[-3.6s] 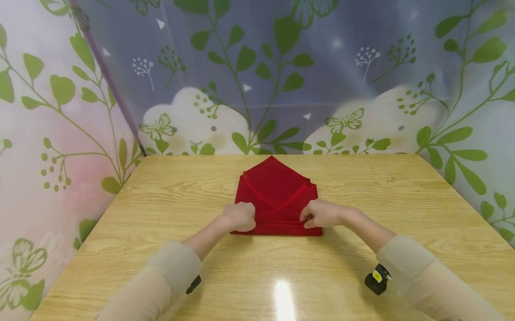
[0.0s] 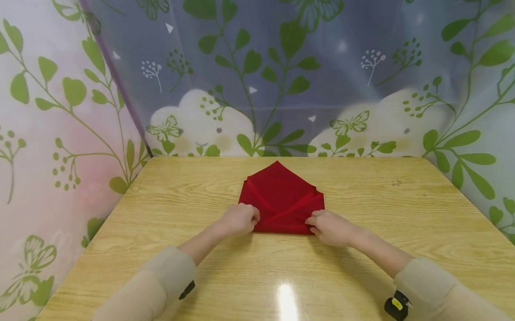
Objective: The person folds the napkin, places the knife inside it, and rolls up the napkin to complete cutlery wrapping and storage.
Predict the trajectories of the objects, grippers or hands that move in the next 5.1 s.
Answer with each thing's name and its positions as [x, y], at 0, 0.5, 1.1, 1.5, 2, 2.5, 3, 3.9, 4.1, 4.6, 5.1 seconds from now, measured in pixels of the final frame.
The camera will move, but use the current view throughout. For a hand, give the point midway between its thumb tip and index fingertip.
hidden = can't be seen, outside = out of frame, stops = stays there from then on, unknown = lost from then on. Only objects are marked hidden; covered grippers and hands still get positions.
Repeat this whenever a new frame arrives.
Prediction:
right hand: [307, 225] [307, 224] [307, 222] [306, 226] [305, 222] [303, 221] [303, 217] [304, 214] [304, 215] stops

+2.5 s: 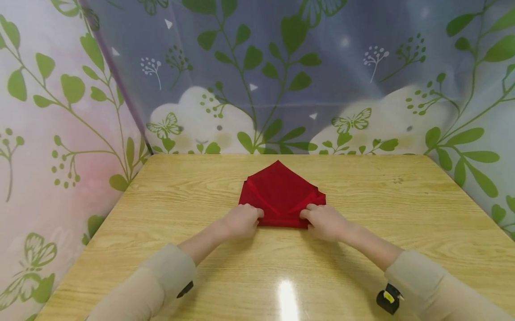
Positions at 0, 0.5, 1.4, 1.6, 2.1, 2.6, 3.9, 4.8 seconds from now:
left hand: [257, 219] [256, 218] [256, 218] [258, 217] [259, 217] [260, 217] [259, 216] [261, 210]

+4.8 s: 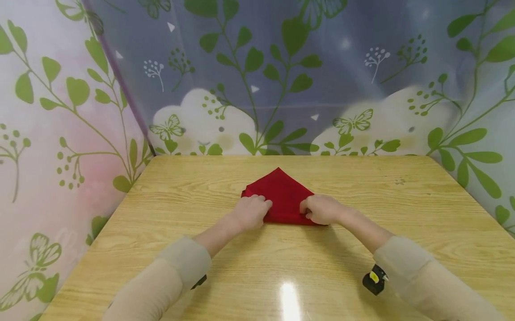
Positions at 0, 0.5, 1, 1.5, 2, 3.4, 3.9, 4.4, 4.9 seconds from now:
right hand: [303, 213] [302, 210] [302, 213] [302, 214] [300, 213] [298, 209] stops

